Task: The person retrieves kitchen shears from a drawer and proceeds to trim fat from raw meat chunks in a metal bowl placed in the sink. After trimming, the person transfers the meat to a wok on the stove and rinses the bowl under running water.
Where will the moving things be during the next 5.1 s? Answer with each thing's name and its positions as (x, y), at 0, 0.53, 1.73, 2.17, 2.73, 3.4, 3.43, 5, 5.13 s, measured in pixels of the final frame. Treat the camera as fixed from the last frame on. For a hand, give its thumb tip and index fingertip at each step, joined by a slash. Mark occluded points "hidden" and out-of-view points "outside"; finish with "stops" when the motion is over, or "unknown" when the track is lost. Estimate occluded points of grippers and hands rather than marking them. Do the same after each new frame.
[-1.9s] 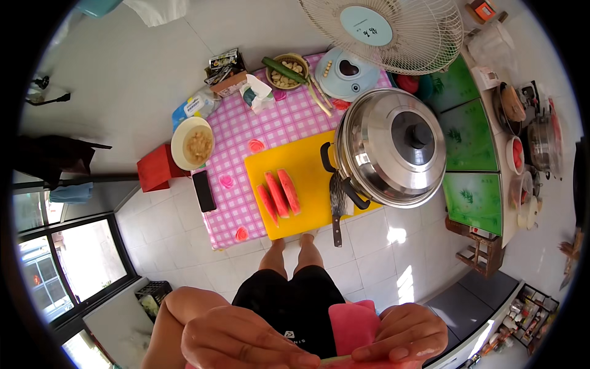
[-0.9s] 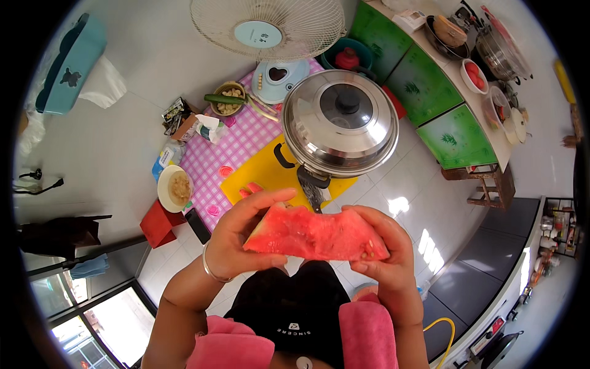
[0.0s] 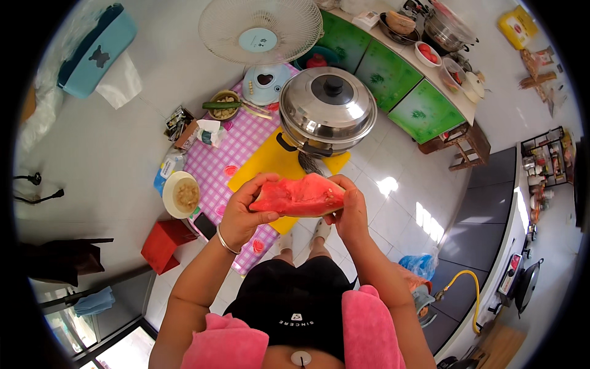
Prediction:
watermelon slice: (300, 196) (392, 234) (494, 304) (499, 295) (487, 294) (485, 294) (486, 294) (481, 310) (482, 308)
small watermelon piece: hidden hidden (487, 321) (477, 310) (464, 307) (472, 294) (468, 291) hidden hidden
left hand: (277, 216)/(274, 177) (371, 242)/(383, 207) (497, 298)/(501, 295) (498, 290)/(503, 288) (487, 289)/(492, 288) (486, 291)/(489, 288) (487, 290)/(489, 287) (489, 265)/(489, 266) (485, 257)/(486, 257)
right hand: (350, 184)/(324, 188) (433, 241)/(413, 237) (485, 321)/(488, 318) (476, 312)/(480, 308) (463, 309)/(466, 305) (471, 299)/(471, 295) (467, 296)/(467, 292) (482, 312)/(478, 314) (484, 309)/(479, 313)

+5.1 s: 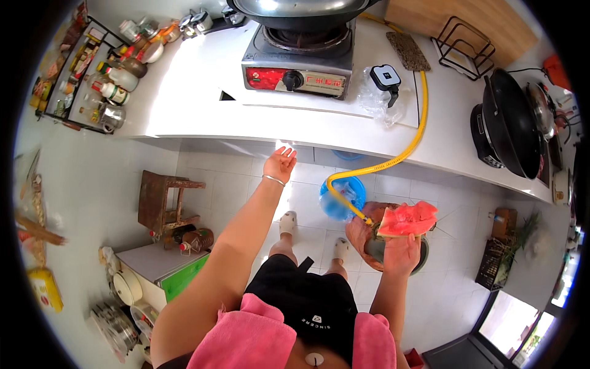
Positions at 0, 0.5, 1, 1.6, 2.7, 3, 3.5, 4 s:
watermelon slice: (407, 220) (362, 225) (395, 236) (364, 224) (361, 227) (358, 224) (379, 230) (410, 239)
gray cabinet door: (272, 153) (270, 153) (234, 185) (220, 183) (225, 176) stops
left hand: (287, 157)/(286, 146) (282, 145)/(285, 137) (214, 211)/(209, 209) (263, 187)/(266, 171) (277, 135)/(274, 132) (276, 132)/(273, 131) (274, 145)/(272, 147) (237, 224)/(239, 217)
right hand: (412, 234)/(416, 209) (371, 242)/(373, 212) (402, 249)/(401, 225) (373, 233)/(370, 215) (372, 231)/(347, 222) (360, 228)/(343, 213) (376, 229)/(355, 223) (420, 244)/(394, 235)

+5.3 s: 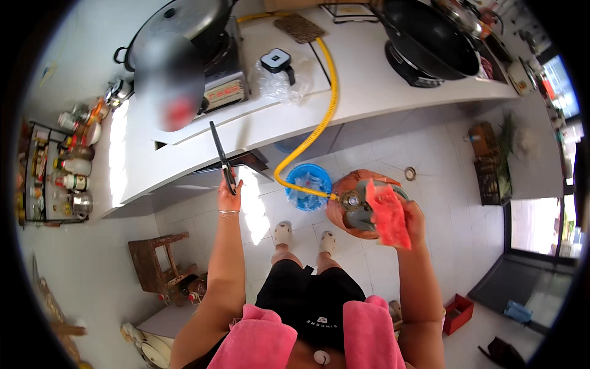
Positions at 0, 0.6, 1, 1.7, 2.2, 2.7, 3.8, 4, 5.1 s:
watermelon slice: (388, 214) (347, 212) (353, 215) (339, 219) (304, 218) (258, 271) (290, 268) (293, 258) (309, 173)
black-handled kitchen shears: (225, 164) (234, 168) (265, 199) (276, 208) (222, 194) (150, 214) (164, 182) (172, 171) (200, 194)
black blade sheath: (217, 140) (242, 146) (269, 173) (258, 177) (194, 168) (132, 189) (145, 160) (155, 151) (181, 174)
left hand: (224, 188)/(228, 173) (229, 188)/(235, 174) (272, 231)/(268, 218) (310, 239)/(297, 226) (270, 230)/(260, 220) (200, 282)/(206, 263) (191, 268)/(219, 248) (201, 251)/(227, 236) (239, 226)/(233, 222)
right hand: (401, 203)/(379, 191) (368, 208)/(354, 192) (373, 220)/(365, 201) (359, 232)/(357, 206) (335, 210)/(322, 203) (319, 279)/(301, 263) (345, 294)/(317, 281) (345, 281)/(319, 273) (322, 174)/(323, 166)

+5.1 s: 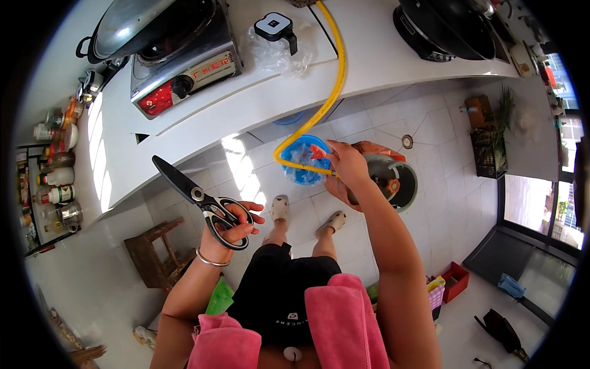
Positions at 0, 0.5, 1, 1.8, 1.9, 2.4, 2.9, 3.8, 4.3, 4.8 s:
black-handled kitchen shears: (199, 196) (338, 209) (492, 221) (523, 168) (521, 163) (535, 125) (533, 88) (516, 56) (508, 52) (503, 50)
black blade sheath: (173, 175) (343, 170) (508, 211) (525, 145) (517, 115) (469, 67) (480, 59) stops
left hand: (251, 228)/(243, 224) (357, 241)/(348, 240) (484, 237)/(478, 231) (519, 135)/(519, 136) (511, 109)/(510, 111) (463, 62)/(460, 62) (488, 51)/(487, 46) (482, 42)/(481, 36) (483, 32)/(478, 26) (479, 33)/(475, 32)
right hand: (332, 154)/(332, 145) (400, 196)/(408, 179) (485, 236)/(484, 227) (526, 182)/(519, 181) (526, 176)/(520, 175) (535, 133)/(531, 130) (537, 95)/(530, 95) (521, 60)/(516, 63) (511, 54)/(511, 60) (505, 50)/(506, 58)

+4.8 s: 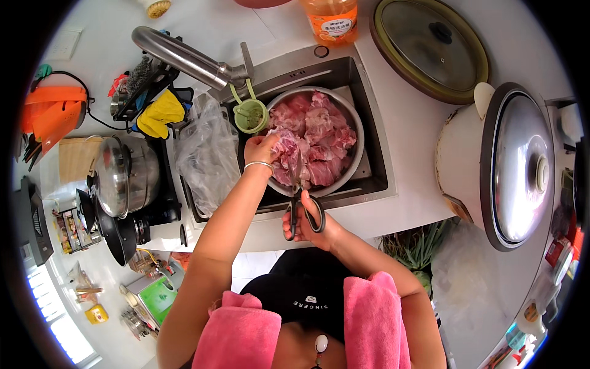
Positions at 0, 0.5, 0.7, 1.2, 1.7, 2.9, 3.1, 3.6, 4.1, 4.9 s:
black-handled kitchen shears: (299, 191) (293, 175) (289, 175) (300, 164) (288, 189) (275, 192) (275, 192) (283, 197) (285, 190) (359, 180)
fatty raw meat chunk: (285, 146) (286, 148) (283, 148) (272, 147) (256, 138) (263, 146) (260, 153) (264, 156) (268, 153) (303, 146)
left hand: (276, 135)/(269, 136) (283, 149)/(275, 141) (279, 151)/(274, 144) (256, 144)/(259, 138) (240, 129)/(247, 125) (240, 165)/(240, 144) (237, 168)/(245, 163) (245, 177)/(249, 174) (256, 175)/(263, 172) (301, 153)/(298, 142)
right hand: (308, 189)/(286, 220) (293, 171)/(280, 196) (285, 174)/(278, 195) (298, 166)/(290, 189) (304, 190)/(282, 218) (282, 217)/(278, 222) (290, 212)/(277, 225) (288, 221)/(295, 228) (289, 208)/(294, 222) (362, 187)/(354, 204)

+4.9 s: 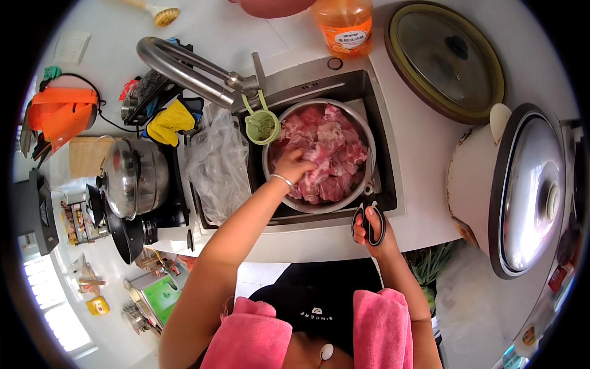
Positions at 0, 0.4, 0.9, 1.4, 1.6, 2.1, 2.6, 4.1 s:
black-handled kitchen shears: (369, 198) (367, 193) (375, 194) (317, 204) (316, 206) (333, 198) (377, 203) (333, 199)
fatty raw meat chunk: (315, 159) (317, 156) (223, 184) (115, 232) (131, 232) hidden hidden hidden
left hand: (313, 166)/(311, 154) (320, 162)/(312, 153) (202, 186)/(207, 169) (105, 231)/(106, 228) (116, 229)/(122, 227) (291, 175)/(288, 146) (299, 152)/(301, 137) (287, 185)/(287, 164)
right hand: (372, 206)/(362, 222) (368, 202)/(362, 217) (381, 191)/(373, 204) (322, 202)/(316, 214) (316, 209)/(313, 215) (333, 209)/(327, 220) (372, 213)/(366, 225) (335, 207)/(327, 222)

